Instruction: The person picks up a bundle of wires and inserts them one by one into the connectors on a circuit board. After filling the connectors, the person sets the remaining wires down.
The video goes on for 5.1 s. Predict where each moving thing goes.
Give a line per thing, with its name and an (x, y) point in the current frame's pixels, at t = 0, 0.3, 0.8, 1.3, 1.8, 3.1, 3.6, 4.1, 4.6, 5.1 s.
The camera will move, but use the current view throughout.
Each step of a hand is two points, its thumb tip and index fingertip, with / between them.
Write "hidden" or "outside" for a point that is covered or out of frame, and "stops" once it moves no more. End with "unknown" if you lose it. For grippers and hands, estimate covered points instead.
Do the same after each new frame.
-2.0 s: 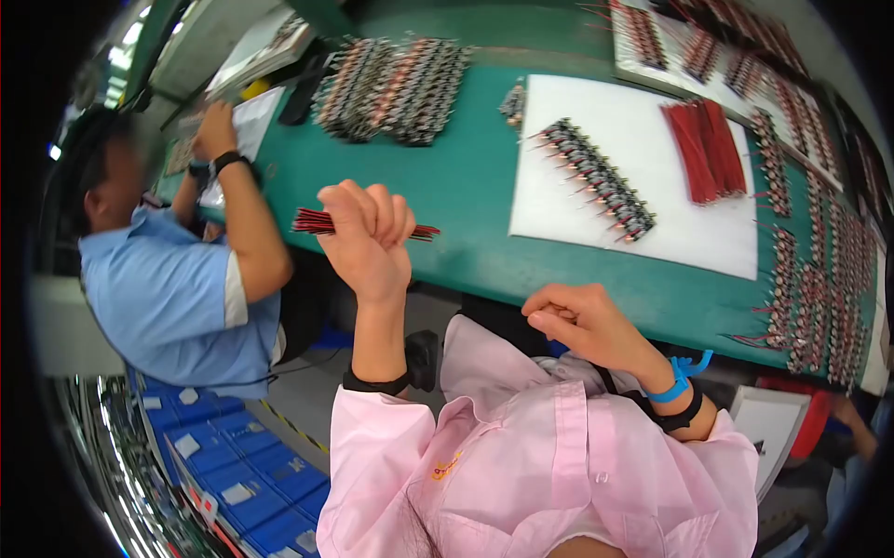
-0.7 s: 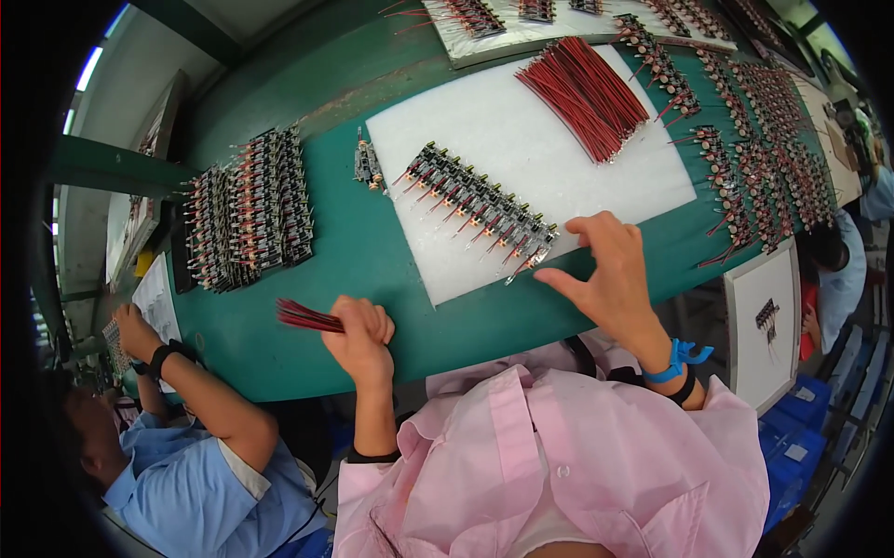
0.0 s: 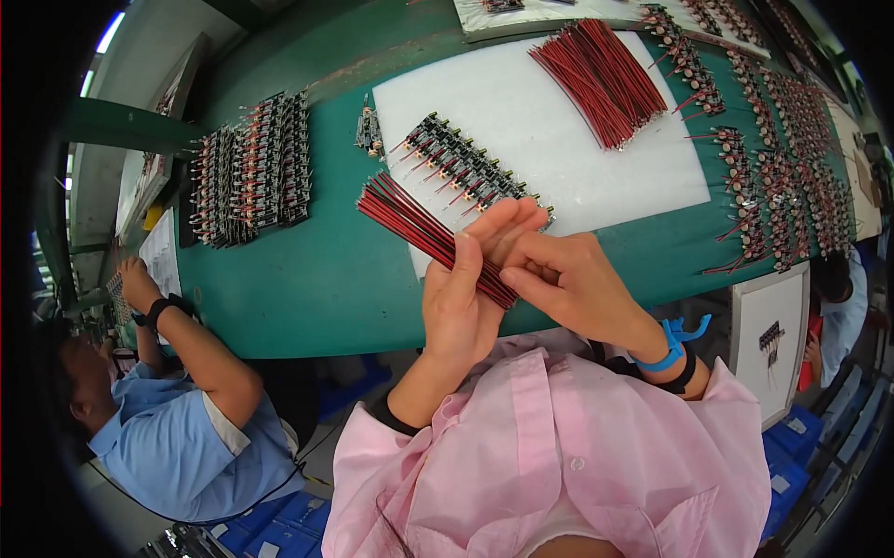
bundle of red and black wires: (436, 241) (425, 244) (475, 243) (477, 258) (430, 311) (555, 312) (556, 306) stops
single red and black wire: hidden hidden (555, 156) (569, 193) (614, 173) (582, 167) (578, 171) (603, 183) (607, 195) (579, 218)
left hand: (459, 229)/(514, 203) (439, 225)/(492, 195) (514, 262)/(524, 268) (515, 272)/(514, 276) (472, 291)/(462, 307) (542, 277)/(513, 288) stops
right hand: (516, 276)/(524, 276) (525, 267)/(536, 271) (541, 253)/(534, 249) (538, 265)/(540, 262) (571, 224)/(573, 222) (572, 212)/(579, 211) (569, 210)/(578, 209) (576, 216)/(582, 214) (575, 218)/(580, 218) (571, 222)/(576, 218)

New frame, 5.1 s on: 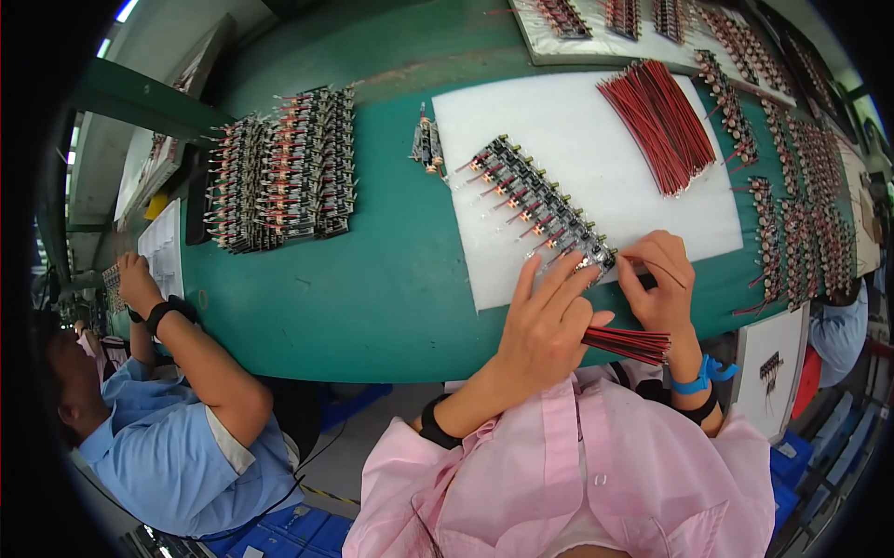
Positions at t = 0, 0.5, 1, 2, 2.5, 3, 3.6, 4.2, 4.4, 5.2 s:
bundle of red and black wires: (615, 342) (493, 319) (351, 287) (372, 268) (319, 299) (449, 302) (511, 276) (554, 314) (482, 350) (485, 375)
single red and black wire: (657, 266) (615, 330) (577, 343) stops
single red and black wire: hidden hidden hidden hidden (614, 182) (610, 196) (605, 210) (652, 243) (675, 196) (669, 193)
left hand: (601, 313)/(575, 320) (522, 328)/(517, 339) (378, 275)/(401, 315) (389, 255)/(441, 252) (356, 269)/(369, 299) (509, 277)/(504, 284) (547, 281)/(547, 281) (557, 298)/(549, 302) (517, 315)/(516, 313) (504, 326)/(505, 308)
right hand: (624, 260)/(632, 258) (623, 272)/(626, 266) (592, 271)/(602, 270) (543, 287)/(545, 285) (583, 258)/(583, 262) (549, 290)/(548, 283) (568, 269)/(563, 271) (594, 285)/(591, 281) (625, 238)/(626, 237) (612, 244)/(622, 245)

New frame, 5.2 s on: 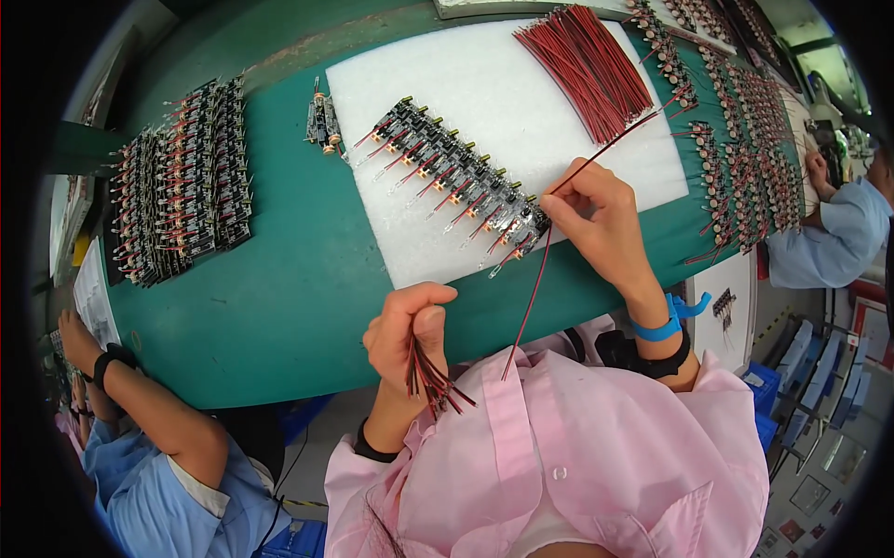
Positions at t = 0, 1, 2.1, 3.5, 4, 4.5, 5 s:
bundle of red and black wires: (427, 371) (543, 337) (539, 333) (374, 213) (451, 224) (505, 229) (519, 242)
single red and black wire: (612, 142) (600, 157) (569, 197) (486, 287) stops
left hand: (439, 313)/(437, 290) (504, 278)/(494, 289) (499, 275)/(490, 295) (401, 191)/(460, 160) (468, 240)/(469, 234) (491, 261)/(485, 247) (507, 271)/(500, 253)
right hand: (551, 202)/(562, 203) (549, 203)/(560, 203) (552, 208)/(557, 204) (462, 242)/(469, 240) (491, 215)/(493, 216) (523, 231)/(513, 216) (537, 250)/(533, 230)

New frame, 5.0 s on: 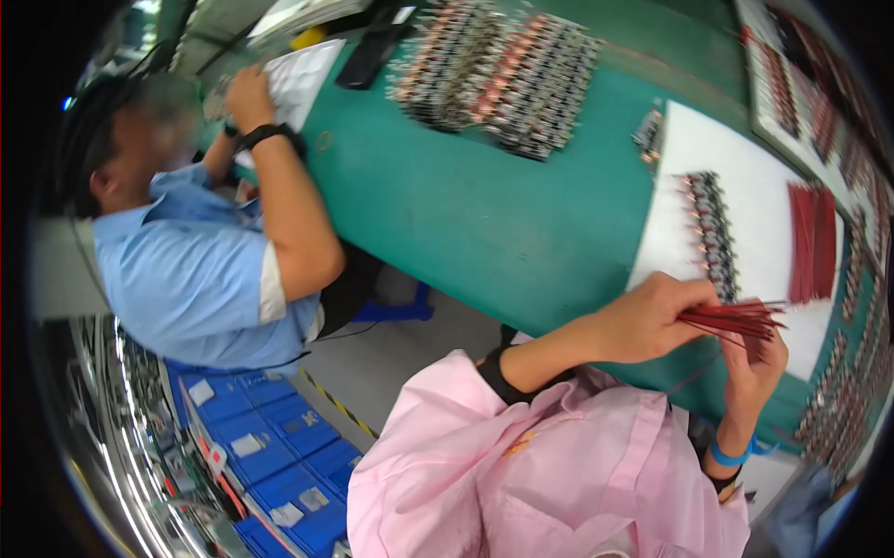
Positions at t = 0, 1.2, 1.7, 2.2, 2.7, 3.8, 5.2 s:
bundle of red and black wires: (721, 318) (571, 311) (573, 310) (574, 310) (576, 314) (572, 323) (653, 202)
single red and black wire: hidden (792, 267) (793, 267) (791, 263) (784, 272) (720, 311) (693, 320)
left hand: (701, 331)/(705, 317) (616, 292)/(582, 313) (619, 291)/(581, 311) (616, 291)/(588, 310) (619, 291)/(589, 311) (618, 294)/(585, 314) (685, 231)/(678, 240)
right hand: (721, 332)/(728, 318) (738, 291)/(740, 298) (737, 287)/(740, 297) (734, 287)/(739, 298) (733, 292)/(740, 295) (735, 306)/(736, 297) (711, 227)/(704, 239)

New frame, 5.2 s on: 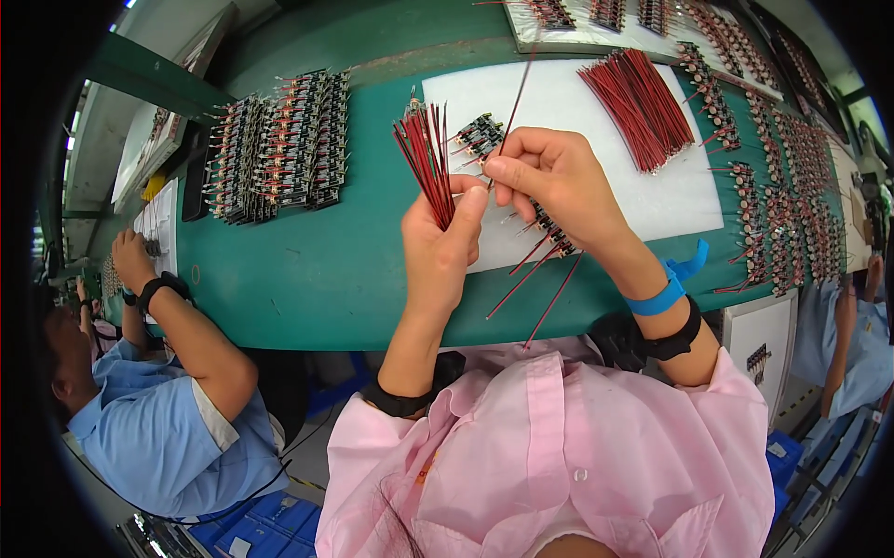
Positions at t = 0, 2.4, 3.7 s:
bundle of red and black wires: (433, 179) (419, 260) (415, 262)
single red and black wire: (515, 105) (608, 126) (601, 126)
left hand: (476, 184)/(481, 195) (443, 251)/(449, 255) (439, 252)/(446, 259)
right hand: (493, 165)/(497, 179) (572, 181)/(582, 186) (570, 181)/(579, 182)

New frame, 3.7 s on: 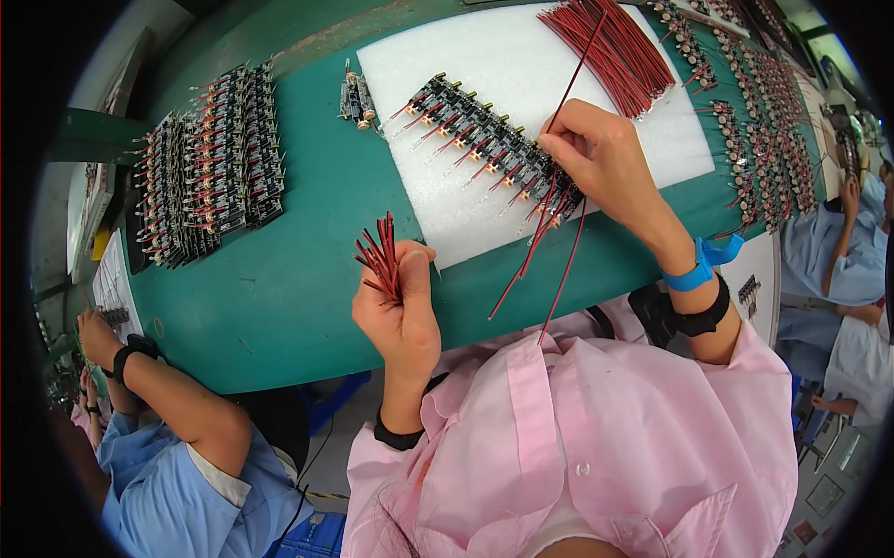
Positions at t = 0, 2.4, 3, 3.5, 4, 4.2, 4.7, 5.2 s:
bundle of red and black wires: (386, 268) (380, 284) (338, 250) (309, 216) (347, 184) (342, 174) (363, 204) (390, 221)
single red and black wire: (576, 74) (587, 100) (506, 229) (486, 262) stops
single red and black wire: hidden hidden hidden hidden (391, 138) (413, 88) (453, 70) (453, 82)
left hand: (412, 251)/(422, 255) (408, 252)/(417, 260) (374, 241)/(397, 250) (313, 183)/(366, 168) (341, 153)/(414, 103) (384, 177)/(425, 161) (425, 208)/(436, 206) (440, 220)/(443, 212)
right hand: (548, 139)/(558, 140) (552, 155)/(554, 146) (564, 158)/(557, 153) (551, 150)/(549, 151) (451, 178)/(459, 184) (450, 169)/(460, 174) (441, 180)/(452, 186) (447, 201)/(470, 206)

